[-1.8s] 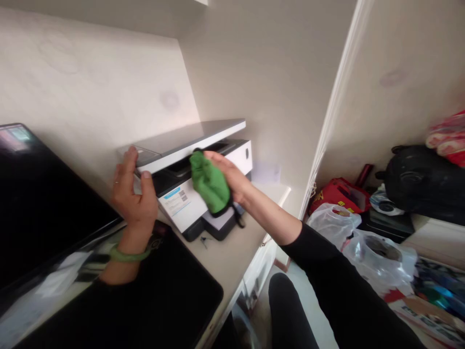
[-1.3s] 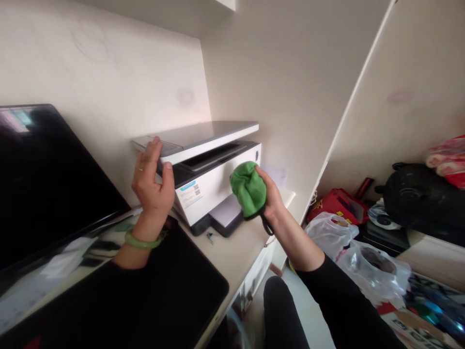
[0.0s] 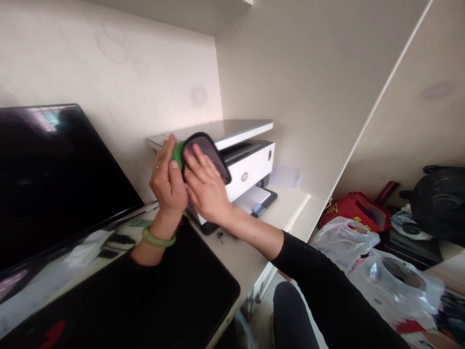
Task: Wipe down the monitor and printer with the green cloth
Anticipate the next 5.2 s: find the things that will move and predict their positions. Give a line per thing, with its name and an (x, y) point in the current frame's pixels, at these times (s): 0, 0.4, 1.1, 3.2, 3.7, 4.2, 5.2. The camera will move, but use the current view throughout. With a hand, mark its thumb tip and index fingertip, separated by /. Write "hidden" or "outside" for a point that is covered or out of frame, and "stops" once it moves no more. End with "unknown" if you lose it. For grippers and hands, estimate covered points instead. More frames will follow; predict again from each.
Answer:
green and gray cleaning cloth: (201, 155) (242, 136) (249, 135) hidden (273, 125) (262, 124) (255, 122)
left hand: (173, 162)/(174, 136) (177, 160)/(175, 136) (183, 162)/(177, 134) (190, 166)/(176, 137) (189, 167)/(179, 140) (189, 166)/(179, 140) (200, 161)/(204, 140)
right hand: (183, 181)/(171, 161) (231, 148)/(231, 130) (235, 142)/(243, 127) unknown

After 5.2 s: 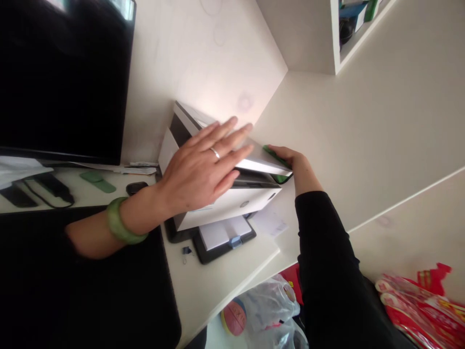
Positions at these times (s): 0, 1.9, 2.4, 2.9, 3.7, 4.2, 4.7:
green and gray cleaning cloth: (278, 160) (270, 169) (289, 167) (291, 168) (247, 164) (297, 169) (278, 167)
left hand: (236, 170)/(252, 151) (242, 169)/(260, 150) (245, 168)/(262, 132) (244, 168)/(262, 132) (216, 138)/(250, 104) (227, 145)/(257, 102) (228, 147)/(255, 119)
right hand: (264, 147)/(266, 157) (260, 163)/(265, 156) (286, 157)/(288, 153) (288, 155)/(284, 148) (220, 178)/(226, 150) (293, 162)/(293, 159) unknown

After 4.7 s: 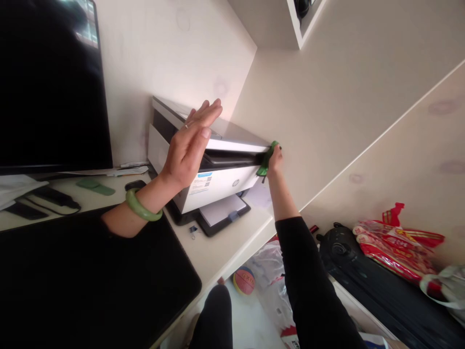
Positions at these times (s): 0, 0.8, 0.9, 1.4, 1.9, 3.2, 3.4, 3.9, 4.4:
green and gray cleaning cloth: (259, 145) (212, 145) (214, 146) (213, 128) (206, 148) (190, 174) (193, 183) (192, 184) (185, 172)
left hand: (210, 132)/(228, 105) (154, 92)/(188, 88) (126, 77)/(167, 76) (133, 89)/(163, 95) (175, 125)/(188, 114) (160, 117)/(171, 122) (163, 119)/(171, 125) (160, 116)/(171, 124) (159, 114)/(169, 123)

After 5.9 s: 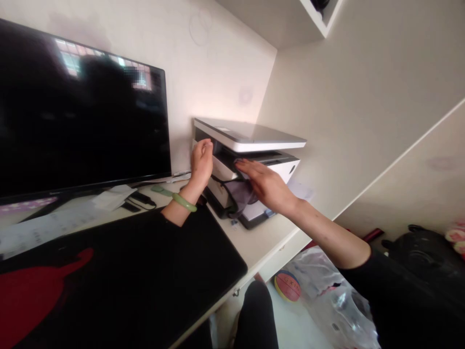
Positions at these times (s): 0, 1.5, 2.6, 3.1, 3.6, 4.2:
green and gray cleaning cloth: (240, 191) (231, 157) (224, 155) (247, 168) (282, 164) (287, 164)
left hand: (209, 140)/(211, 141) (241, 182)/(246, 168) (243, 182)/(246, 169) (238, 179)/(244, 166) stops
right hand: (250, 178)/(232, 166) (231, 154)/(224, 156) (225, 162)/(224, 160) (249, 166)/(237, 158) (285, 157)/(276, 153) (291, 157)/(283, 153)

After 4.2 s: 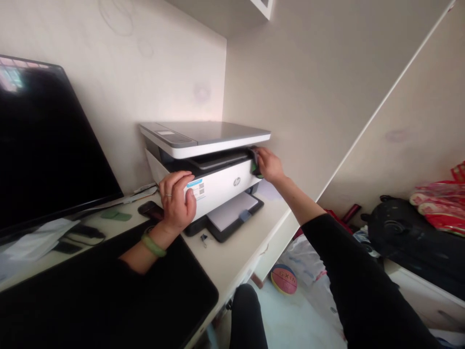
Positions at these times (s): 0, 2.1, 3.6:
green and gray cleaning cloth: (255, 162) (269, 158) hidden
right hand: (257, 154)/(250, 151) (275, 141)/(271, 139) unknown

